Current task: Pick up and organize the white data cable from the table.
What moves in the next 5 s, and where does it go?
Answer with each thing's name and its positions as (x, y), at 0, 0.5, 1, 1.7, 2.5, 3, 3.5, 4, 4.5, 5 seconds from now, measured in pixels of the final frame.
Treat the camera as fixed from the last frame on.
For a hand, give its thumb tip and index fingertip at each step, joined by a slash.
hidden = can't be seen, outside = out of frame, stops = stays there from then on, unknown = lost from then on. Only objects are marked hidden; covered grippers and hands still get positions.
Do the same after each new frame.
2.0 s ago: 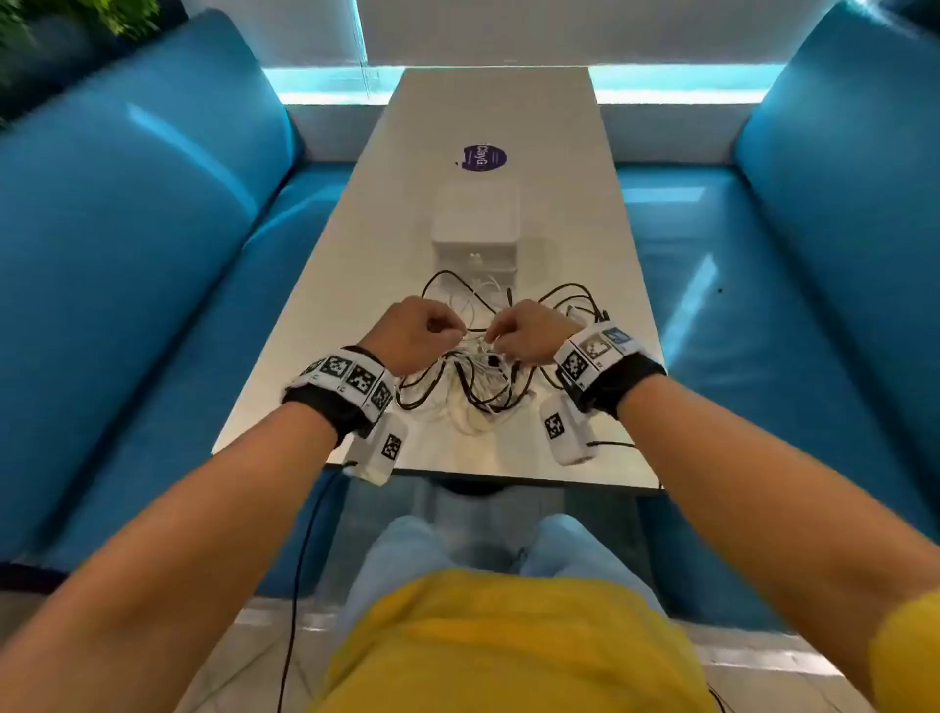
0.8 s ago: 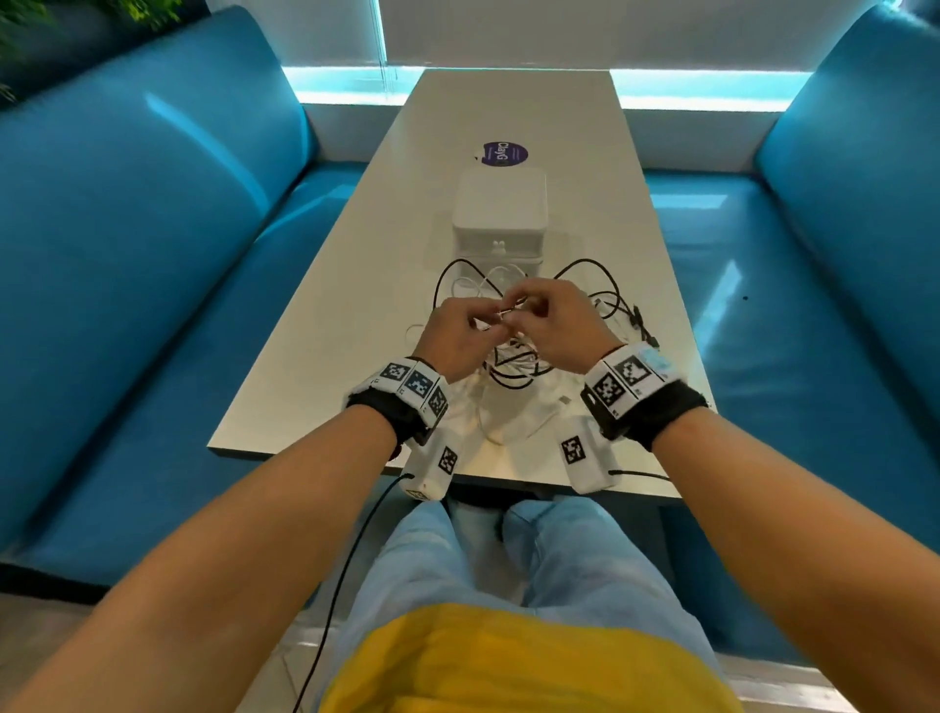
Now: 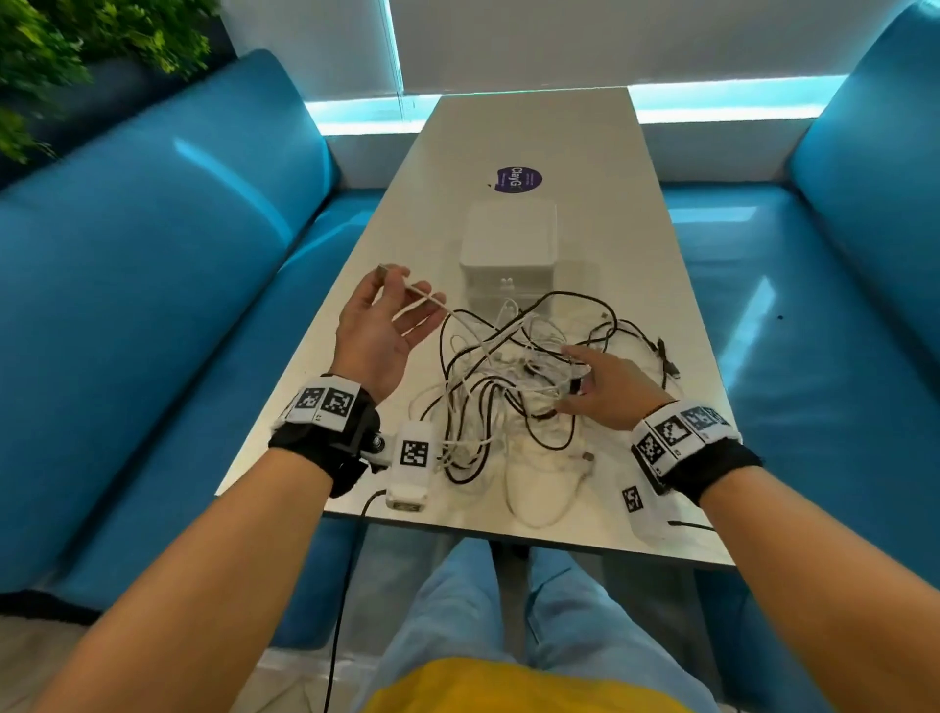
white USB data cable: (433, 300) (496, 323) (526, 349) (437, 355) (434, 354) (457, 356) (441, 358) (387, 359) (441, 344) (447, 304)
left hand: (395, 272)/(408, 275) (497, 344)/(501, 320) (542, 371)/(540, 378) (468, 358)/(473, 359) (471, 357)/(476, 361) (485, 359)/(488, 366) (430, 330)/(455, 345) (359, 328)/(380, 350) (451, 326)/(473, 337) (531, 364)/(522, 351)
right hand: (553, 400)/(560, 345) (500, 329)/(494, 337) (539, 300)/(530, 301) (552, 417)/(564, 345) (590, 388)/(584, 394) (532, 344)/(517, 342) (567, 379)/(578, 382) (612, 402)/(618, 397) (487, 371)/(488, 381) (504, 330)/(498, 324)

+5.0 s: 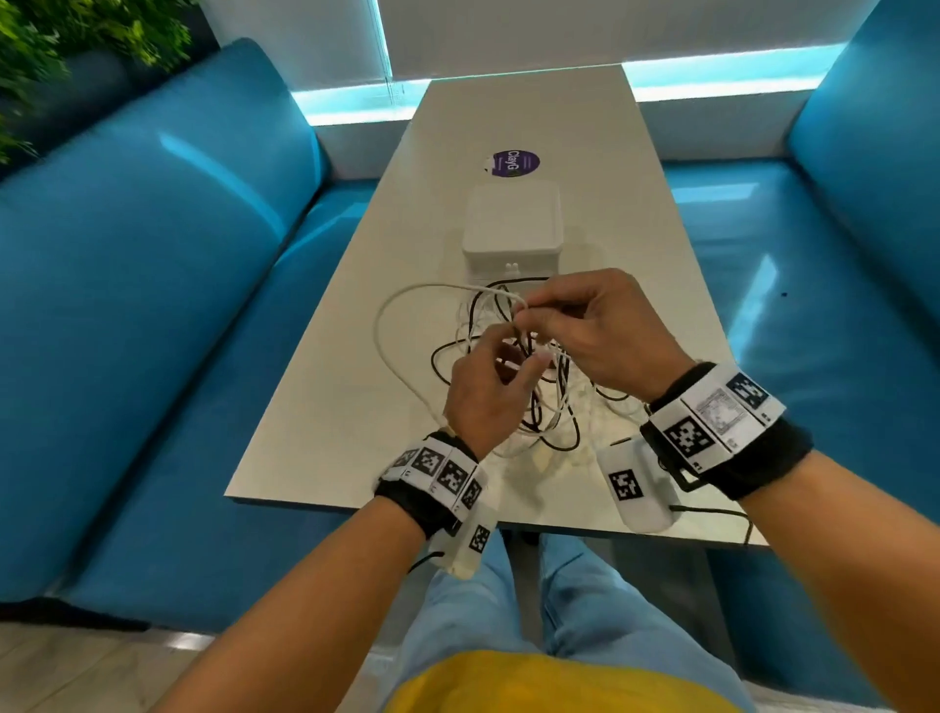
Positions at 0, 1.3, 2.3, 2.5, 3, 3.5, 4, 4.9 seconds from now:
white USB data cable: (455, 291) (414, 359) (484, 328) (551, 308) (626, 278) (521, 326) (482, 241) (372, 356)
tangle of black and white cables: (521, 368) (529, 372) (521, 395) (521, 397) (539, 395) (552, 398) (526, 411) (533, 401)
left hand: (544, 350)/(534, 337) (381, 339)/(401, 353) (523, 353)/(521, 326) (541, 386)/(539, 404) (520, 401)/(519, 405) (516, 370)/(523, 390) (539, 386)/(537, 395) (446, 349)/(463, 356)
right hand: (517, 316)/(511, 310) (604, 370)/(606, 380) (511, 332)/(510, 353) (556, 279)/(548, 297) (652, 225)/(634, 232) (646, 298)/(654, 308) (533, 354)/(518, 365) (555, 371)/(561, 388)

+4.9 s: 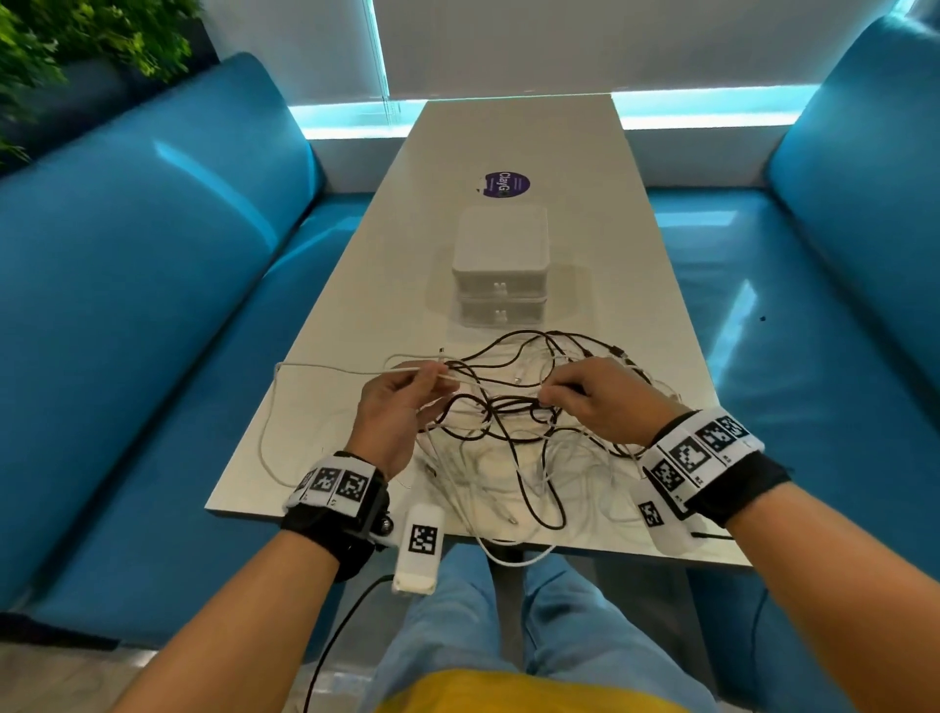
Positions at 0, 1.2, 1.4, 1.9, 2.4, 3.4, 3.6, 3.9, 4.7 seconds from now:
white USB data cable: (360, 370) (444, 346) (386, 307) (331, 302) (372, 307) (376, 345) (411, 339) (443, 294) (746, 487)
tangle of black and white cables: (517, 419) (527, 411) (541, 393) (521, 381) (518, 401) (515, 405) (527, 398) stops
left hand: (433, 365)/(449, 373) (515, 359)/(519, 377) (466, 334)/(480, 348) (408, 321)/(429, 327) (476, 348)/(479, 323) (462, 358)/(455, 360) (517, 316)/(508, 297) (512, 363)/(515, 352) (857, 357)/(868, 409)
right hand: (538, 390)/(545, 407) (491, 369)/(501, 342) (506, 501)/(483, 450) (528, 436)/(518, 392) (493, 331)/(486, 337) (517, 276)/(508, 287) (515, 277)/(506, 287) (601, 228)/(590, 238) (623, 523)/(605, 526)

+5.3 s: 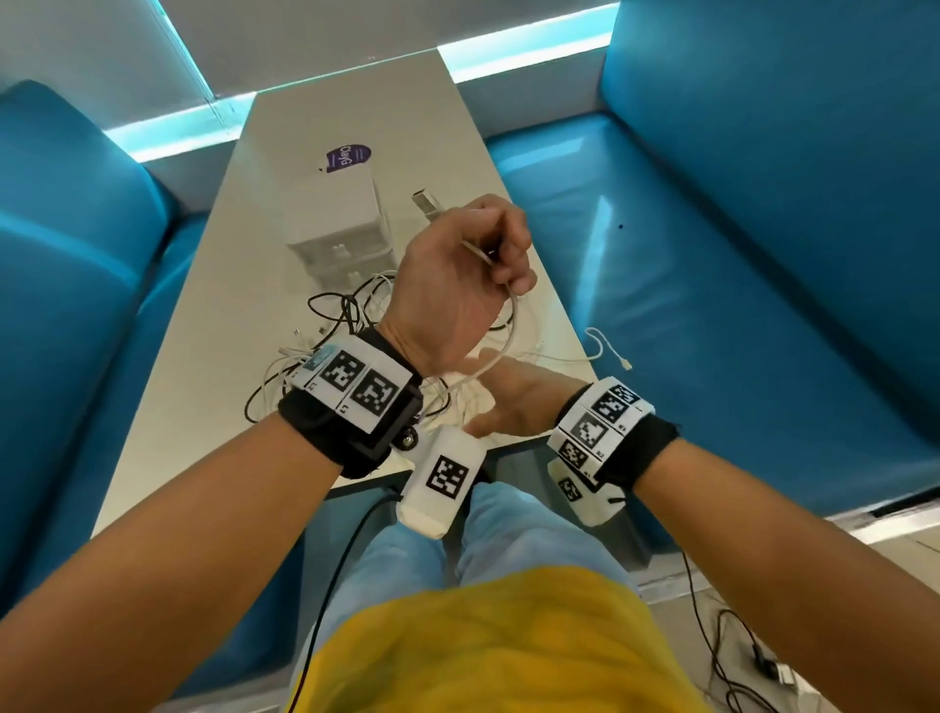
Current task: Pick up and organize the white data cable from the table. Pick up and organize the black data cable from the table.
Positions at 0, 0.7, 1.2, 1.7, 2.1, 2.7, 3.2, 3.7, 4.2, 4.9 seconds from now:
white USB data cable: (502, 350) (499, 355) (485, 359) (397, 437) (338, 430) (339, 415) (348, 401) (338, 383) (298, 385) (332, 390)
black USB data cable: hidden hidden hidden hidden (346, 325) (351, 303) (314, 284) (313, 309) (264, 306) (279, 310)
tangle of black and white cables: (352, 335) (352, 335) (352, 335) (352, 335) (379, 342) (379, 342) (346, 336) (370, 350) (370, 345) (364, 351)
left hand: (502, 224)/(522, 244) (411, 212)/(417, 226) (441, 238)/(473, 247) (310, 276)/(340, 281) (262, 306)/(288, 309) (301, 287)/(327, 296) (384, 290)/(378, 269) (338, 273)/(351, 279) (194, 273)/(201, 265) (288, 270)/(309, 285)
right hand: (459, 431)/(439, 385) (585, 398)/(581, 403) (470, 396)/(457, 362) (451, 416)/(453, 427) (432, 317)/(426, 327) (414, 317)/(420, 326) (386, 284)/(386, 251) (381, 322)/(350, 311) (418, 314)/(428, 308) (290, 260)/(290, 260)

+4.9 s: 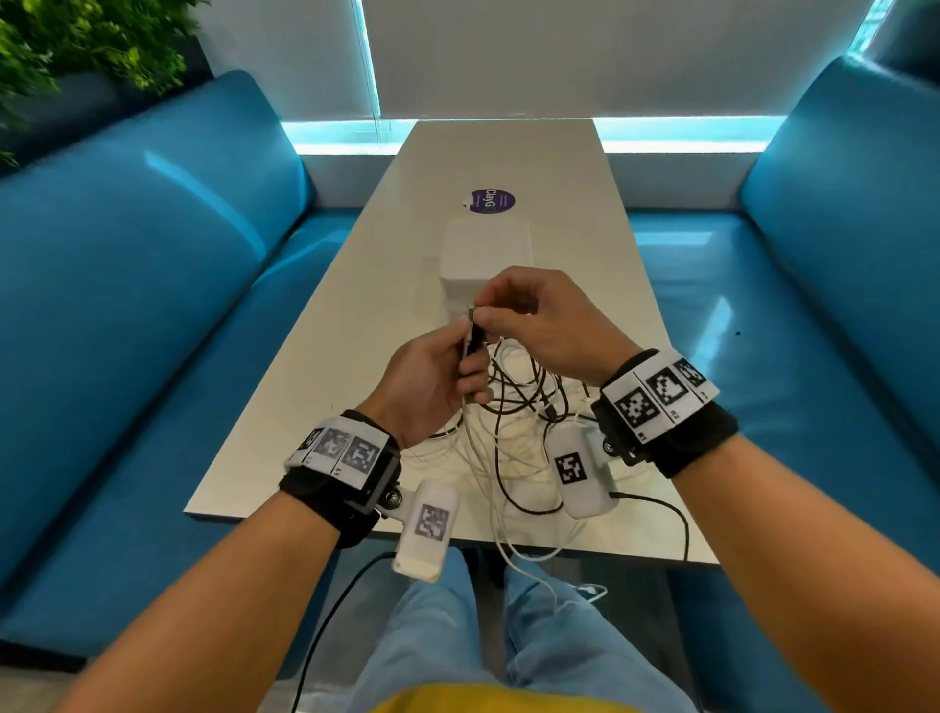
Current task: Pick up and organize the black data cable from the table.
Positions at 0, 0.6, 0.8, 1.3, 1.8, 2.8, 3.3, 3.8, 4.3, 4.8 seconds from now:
white USB data cable: (477, 448) (479, 449) (477, 448) (438, 449) (484, 453) (415, 457) (429, 462) (375, 460) (407, 451) (443, 483)
black USB data cable: (502, 382) (507, 386) (508, 382) (462, 376) (517, 390) (363, 329) (407, 305) (336, 344) (366, 298) (496, 372)
tangle of black and white cables: (517, 419) (517, 419) (517, 419) (510, 412) (535, 431) (496, 413) (492, 422) (507, 412) (509, 416) (501, 435)
left hand: (470, 319)/(488, 341) (472, 313)/(502, 323) (471, 308)/(504, 319) (380, 256)/(412, 278) (552, 365)/(546, 367) (377, 314)/(408, 322) (478, 363)/(469, 324) (342, 327)/(355, 327) (406, 308)/(417, 310) (496, 370)/(487, 394)
right hand: (478, 312)/(476, 311) (477, 309)/(471, 293) (476, 305)/(476, 270) (544, 396)/(550, 404) (532, 340)/(521, 330) (519, 367)/(522, 322) (468, 357)/(474, 371) (595, 341)/(588, 369) (459, 381)/(463, 391) (465, 327)/(457, 335)

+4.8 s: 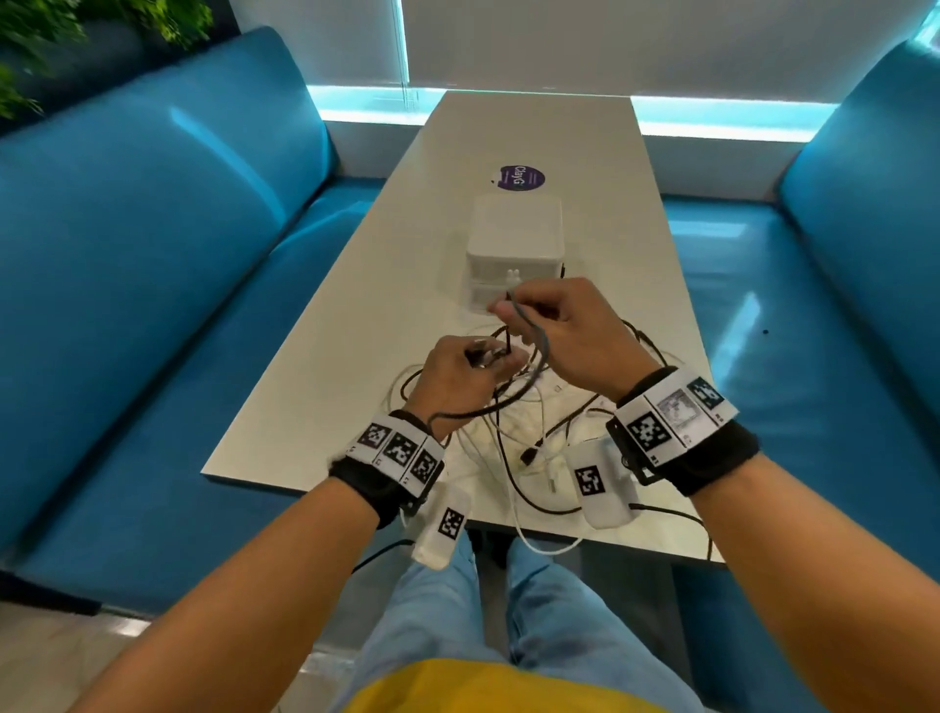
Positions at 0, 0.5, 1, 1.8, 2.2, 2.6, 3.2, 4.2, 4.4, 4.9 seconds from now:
white USB data cable: (463, 463) (394, 428) (436, 422) (430, 440) (438, 426) (479, 439) (574, 560) (756, 561) (782, 578) (771, 600)
black USB data cable: (535, 353) (286, 292) (320, 270) (308, 304) (317, 300) (390, 280) (796, 483) (846, 575) (853, 537) (826, 598)
tangle of black and white cables: (529, 419) (526, 395) (525, 402) (539, 391) (548, 399) (555, 407) (570, 382) stops
left hand: (524, 352)/(514, 376) (353, 294)/(378, 308) (449, 290)/(460, 288) (446, 318)/(461, 333) (435, 281)/(456, 299) (558, 364)/(567, 353) (673, 487)/(663, 483) (862, 481)/(904, 487) (904, 517)/outside (892, 482)/outside
right hand: (497, 305)/(488, 312) (572, 381)/(572, 402) (482, 343)/(490, 362) (543, 382)/(555, 393) (486, 373)/(478, 356) (539, 296)/(527, 295) (749, 368)/(722, 280) (783, 551)/(758, 554) (803, 527)/(792, 508) (745, 650)/(761, 652)

